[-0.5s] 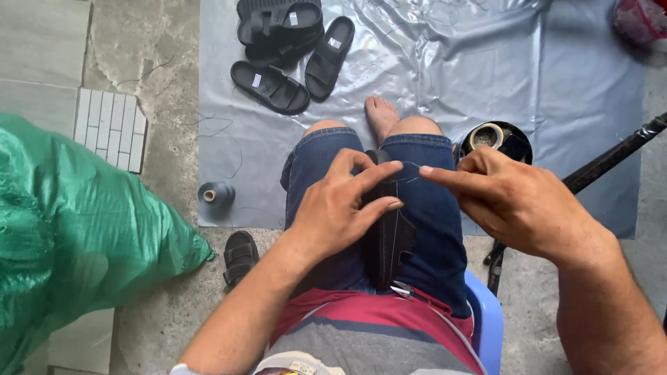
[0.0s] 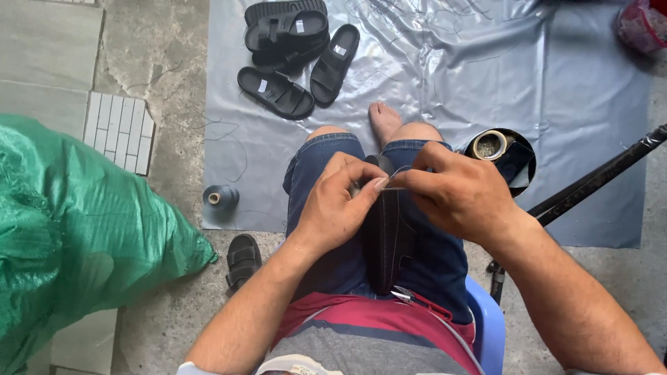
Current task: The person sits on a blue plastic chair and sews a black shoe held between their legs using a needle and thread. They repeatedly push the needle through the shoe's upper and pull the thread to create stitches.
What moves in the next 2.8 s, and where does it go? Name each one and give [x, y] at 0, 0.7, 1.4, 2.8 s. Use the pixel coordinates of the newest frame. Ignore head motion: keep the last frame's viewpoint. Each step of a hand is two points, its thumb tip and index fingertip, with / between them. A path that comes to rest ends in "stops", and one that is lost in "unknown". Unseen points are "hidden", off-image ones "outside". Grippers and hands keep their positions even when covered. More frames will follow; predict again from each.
red-handled thread snips: [419, 301] [419, 301] [419, 301] [421, 229]
sewing awl needle: [396, 189] [392, 206] [410, 199] hidden
thin sewing thread: [396, 173] [368, 201] [391, 191] hidden
left hand: [381, 181]/[384, 176] [347, 230]/[364, 236] [352, 206]/[361, 193] [347, 208]/[349, 204]
right hand: [412, 185]/[403, 185] [393, 212]/[394, 210] [405, 205]/[404, 202] [416, 227]/[412, 205]

